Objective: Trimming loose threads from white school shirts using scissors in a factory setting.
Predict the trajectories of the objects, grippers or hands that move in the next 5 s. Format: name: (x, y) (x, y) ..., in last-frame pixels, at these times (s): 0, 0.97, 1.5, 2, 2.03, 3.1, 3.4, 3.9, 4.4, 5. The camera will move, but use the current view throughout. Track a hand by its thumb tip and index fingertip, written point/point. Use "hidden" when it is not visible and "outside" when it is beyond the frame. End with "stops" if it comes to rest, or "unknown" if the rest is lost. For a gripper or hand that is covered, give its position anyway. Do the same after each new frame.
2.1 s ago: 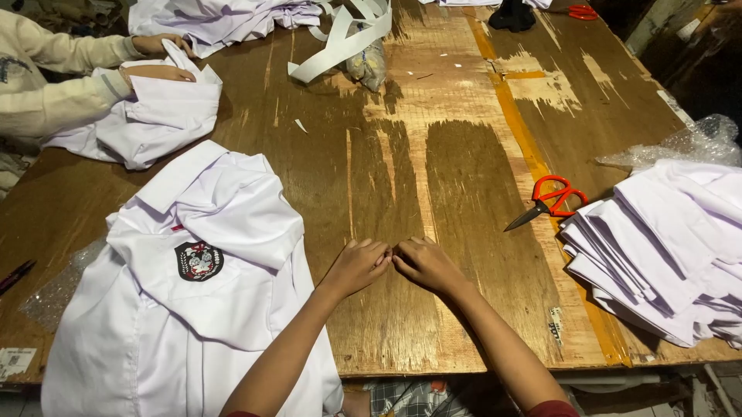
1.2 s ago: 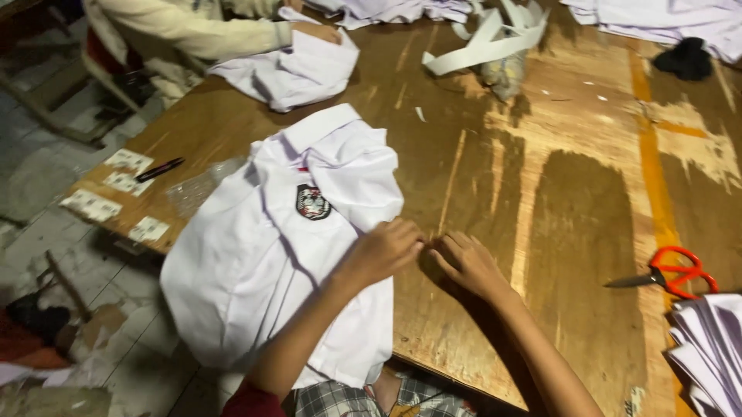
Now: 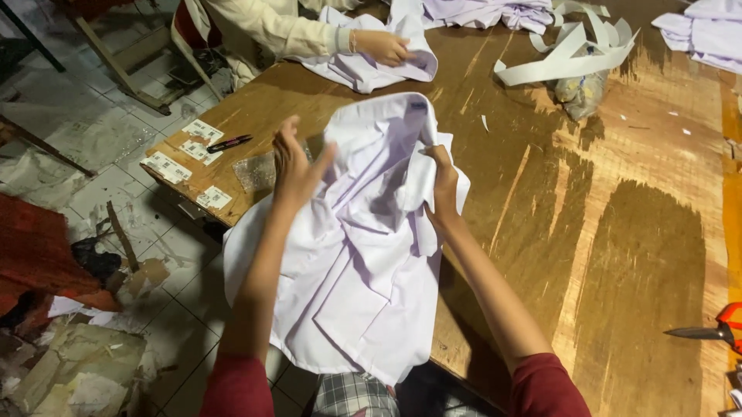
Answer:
white school shirt with badge: (371, 226) outside (524, 322) (535, 327) (535, 327) (524, 325) (528, 322) (526, 323) (520, 318) (524, 324)
left hand: (335, 143)/(299, 120) outside (524, 241)/(504, 227) (574, 261)/(586, 253) (570, 260)/(585, 247) (564, 264)/(543, 242) (556, 222)/(543, 218) (520, 224)/(518, 222) (532, 252)/(526, 239) (536, 251)/(528, 238)
right hand: (417, 178)/(427, 148) outside (581, 281)/(606, 247) (584, 276)/(602, 263) (585, 277)/(601, 263) (548, 296)/(547, 269) (535, 308)/(540, 281) (531, 300)/(526, 298) (559, 242)/(554, 226) (572, 231)/(584, 239)

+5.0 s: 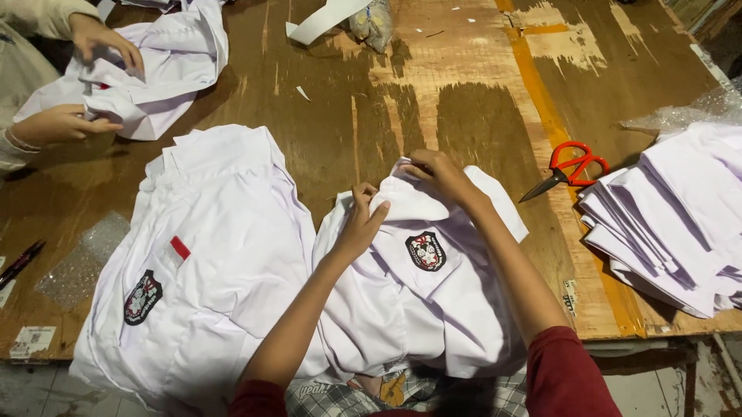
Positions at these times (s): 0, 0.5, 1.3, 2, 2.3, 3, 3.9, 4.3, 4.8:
white school shirt with badge: (412, 269) (426, 274) (425, 275) (419, 273) stops
red-handled scissors: (563, 171) (563, 171) (550, 166) (441, 262) (431, 264) (434, 253) (442, 246) stops
right hand: (401, 170)/(414, 172) (515, 159)/(512, 151) (554, 180)/(564, 163) (437, 268)/(426, 289) (457, 273)/(422, 281) (469, 248)/(420, 273) (476, 240)/(433, 273) (471, 235)/(435, 278) (463, 234)/(441, 273)

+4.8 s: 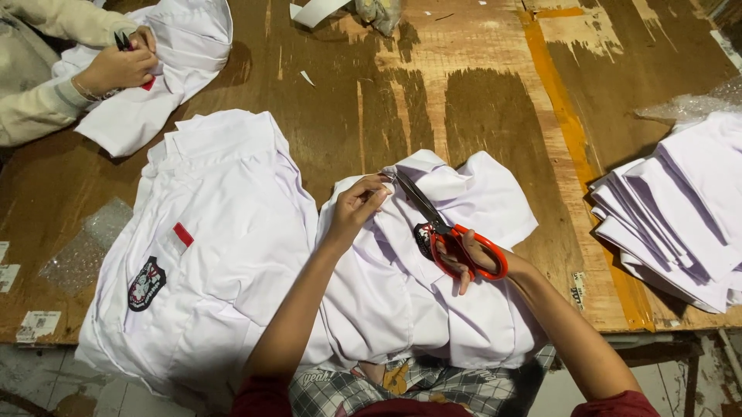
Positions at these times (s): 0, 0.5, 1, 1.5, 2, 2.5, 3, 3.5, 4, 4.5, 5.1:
red-handled scissors: (450, 235) (450, 232) (455, 227) (456, 215) (452, 218) (445, 213) (440, 211) (440, 213) (438, 212) (462, 214) (448, 226)
left hand: (384, 191)/(390, 192) (384, 192)/(388, 193) (383, 191)/(389, 194) (375, 182)/(379, 183) (369, 178)/(370, 177) (364, 177)/(367, 176) (366, 178)/(369, 177) (366, 177)/(369, 179) (360, 174)/(365, 175) (333, 150)/(335, 147) (371, 227)/(374, 221)
right hand: (471, 223)/(448, 262) (462, 221)/(460, 261) (461, 222)/(467, 257) (450, 246)/(454, 219) (449, 246)/(468, 210) (442, 235)/(461, 206) (441, 231)/(455, 204) (440, 233)/(457, 208) (439, 228)/(456, 207) (457, 232)/(476, 218) (449, 249)/(463, 224)

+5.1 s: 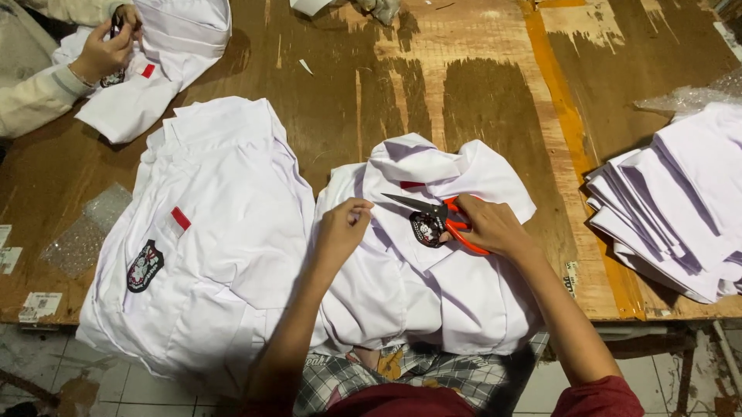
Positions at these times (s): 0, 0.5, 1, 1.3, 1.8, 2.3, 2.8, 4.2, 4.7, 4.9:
red-handled scissors: (443, 214) (449, 219) (447, 219) (447, 222) (442, 210) (444, 205) (444, 205) (466, 213) (449, 221) (449, 225)
left hand: (366, 214)/(369, 209) (383, 213)/(380, 211) (377, 212)/(377, 211) (373, 212)/(375, 213) (378, 216)/(377, 217) (379, 217)/(379, 219) (380, 219)/(380, 221) (385, 193)/(385, 195) (375, 196)/(374, 201) (376, 196)/(374, 202)
right hand: (443, 237)/(458, 213) (447, 245)/(462, 229) (439, 216)/(474, 242) (439, 217)/(472, 246) (433, 216)/(461, 233) (437, 218)/(469, 222) (440, 221)/(469, 221) (467, 249)/(477, 212) (450, 256)/(463, 217) (451, 261)/(465, 222)

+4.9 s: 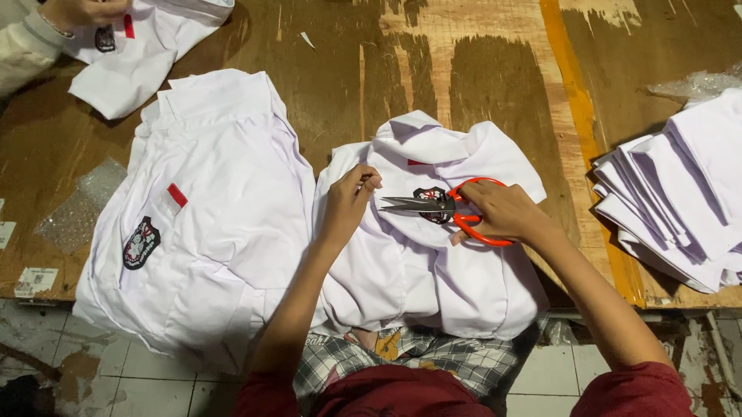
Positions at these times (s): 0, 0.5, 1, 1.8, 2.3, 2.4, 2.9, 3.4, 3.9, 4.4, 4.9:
white school shirt with badge: (427, 227) (426, 227) (427, 227) (426, 227) (424, 228) (424, 228) (424, 228) (424, 228) (421, 228) (420, 230) (418, 241)
red-handled scissors: (452, 207) (450, 209) (449, 208) (455, 202) (463, 206) (467, 204) (468, 204) (446, 206) (427, 204) stops
left hand: (378, 176)/(376, 182) (378, 175)/(377, 182) (381, 175)/(379, 183) (374, 172)/(373, 178) (320, 132)/(321, 125) (322, 138)/(321, 134) (350, 171)/(342, 164) (392, 231)/(385, 228) (415, 245)/(408, 240) (439, 299)/(431, 286) (416, 306)/(412, 295)
right hand: (453, 244)/(468, 205) (454, 234)/(465, 204) (458, 227)/(468, 204) (462, 225)/(474, 200) (461, 227)/(477, 208) (463, 226)/(478, 207) (463, 225)/(477, 203) (441, 227)/(454, 204) (420, 226)/(436, 203) stops

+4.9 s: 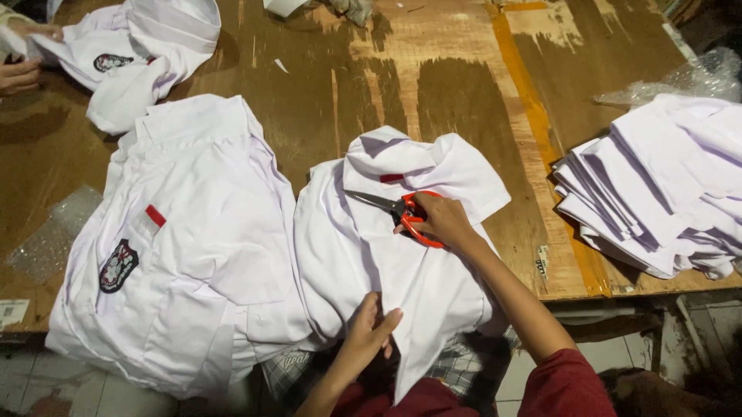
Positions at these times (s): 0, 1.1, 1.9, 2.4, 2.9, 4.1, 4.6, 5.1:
red-handled scissors: (402, 211) (430, 214) (435, 234) (438, 229) (431, 226) (424, 224) (421, 225) (443, 222)
left hand: (400, 311)/(395, 301) (373, 271)/(364, 251) (369, 262)/(372, 264) (367, 257)/(373, 248) (379, 261)/(379, 263) (373, 265)/(375, 266) (375, 266)/(377, 269) (364, 259)/(368, 264)
right hand: (395, 229)/(417, 215) (424, 239)/(439, 214) (438, 258)/(452, 226) (440, 249)/(455, 221) (430, 245)/(441, 216) (424, 234)/(437, 214) (423, 232)/(439, 218) (438, 244)/(455, 219)

